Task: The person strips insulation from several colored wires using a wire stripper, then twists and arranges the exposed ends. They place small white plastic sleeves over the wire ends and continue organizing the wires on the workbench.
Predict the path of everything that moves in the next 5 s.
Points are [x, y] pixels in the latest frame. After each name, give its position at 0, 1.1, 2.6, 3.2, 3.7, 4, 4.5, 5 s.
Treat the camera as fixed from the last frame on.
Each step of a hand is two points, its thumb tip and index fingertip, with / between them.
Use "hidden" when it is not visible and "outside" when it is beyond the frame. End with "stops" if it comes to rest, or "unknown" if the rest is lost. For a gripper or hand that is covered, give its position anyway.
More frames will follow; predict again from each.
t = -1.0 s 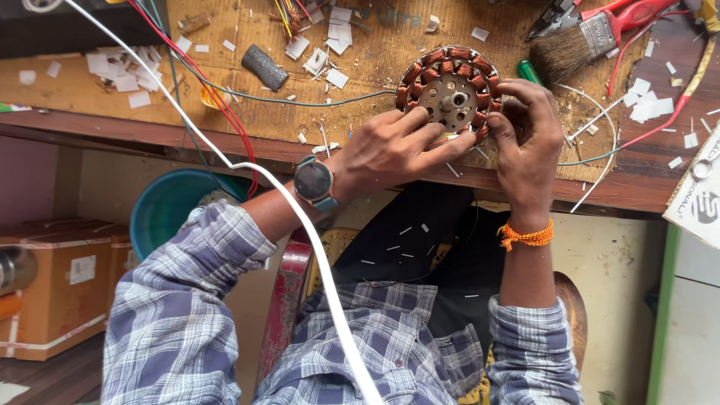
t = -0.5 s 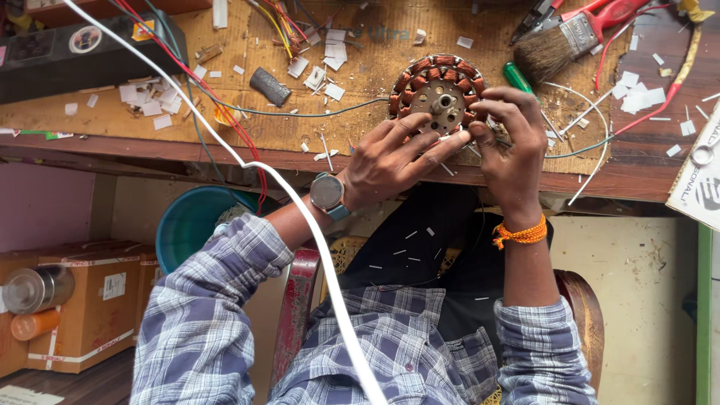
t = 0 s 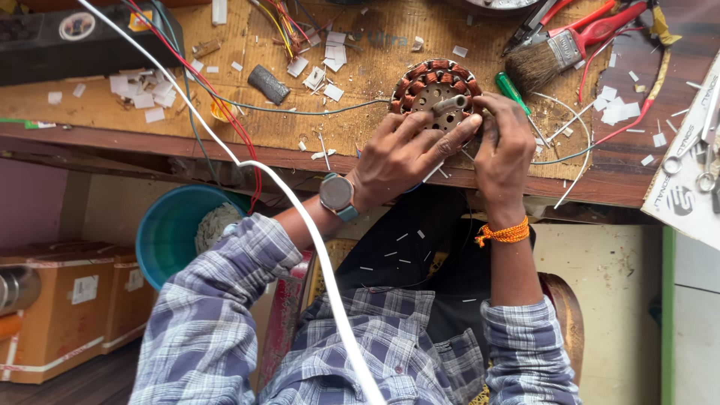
copper-wound fan motor stator: [436, 104] [420, 95] [431, 95] [434, 95] stops
red, yellow and blue sleeved lead wires: [434, 169] [399, 151] [411, 139] [421, 133] [421, 147] [425, 140] [415, 142] [415, 142]
left hand: [450, 144]/[476, 120] [407, 147]/[418, 101] [405, 151]/[398, 141] [420, 145]/[417, 121] [423, 141]/[427, 125] [417, 137]/[427, 125] [417, 147]/[412, 135] [413, 146]/[406, 138]
right hand: [486, 112]/[479, 92] [418, 144]/[420, 128] [429, 140]/[435, 129] stops

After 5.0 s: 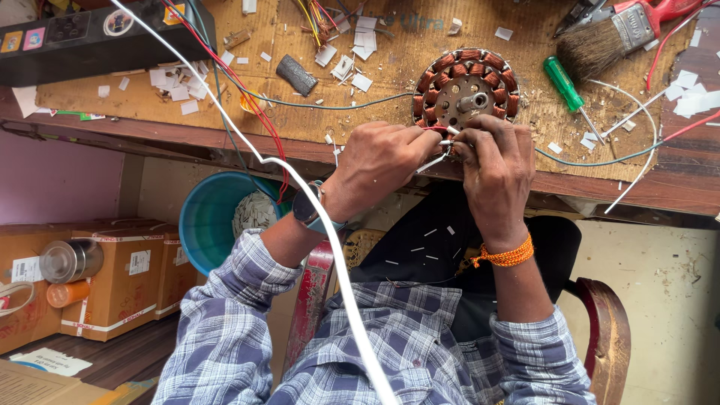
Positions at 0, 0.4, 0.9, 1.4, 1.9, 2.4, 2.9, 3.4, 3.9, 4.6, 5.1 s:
copper-wound fan motor stator: [466, 98] [464, 95] [460, 109] [443, 117] [451, 112] [439, 122] [449, 115] [452, 110] [442, 110] [439, 119] [447, 112]
red, yellow and blue sleeved lead wires: [438, 146] [436, 147] [402, 147] [398, 152] [395, 153] [387, 162] [422, 157] [400, 153] [387, 144] [398, 150] [432, 151]
small yellow sandpaper strip: hidden hidden [401, 165] [401, 165] [401, 165] [401, 165] [401, 165] [401, 165] [426, 179] [462, 200] hidden
left hand: [435, 150]/[428, 142] [437, 153]/[443, 135] [303, 188]/[302, 180] [347, 185]/[340, 175] [338, 195]/[333, 183] [333, 195]/[333, 181] [416, 147]/[419, 120] [372, 75]/[366, 58] [377, 201]/[380, 176] [432, 199]/[419, 181] [422, 178]/[428, 124]
right hand: [454, 141]/[463, 132] [460, 139]/[460, 131] [465, 149]/[469, 142] [468, 151]/[464, 144] [464, 151]/[462, 144] [464, 150]/[467, 139] [485, 140]/[492, 122] [475, 152]/[480, 144] [472, 157]/[469, 151] [468, 191]/[464, 188] [469, 130]/[466, 123]

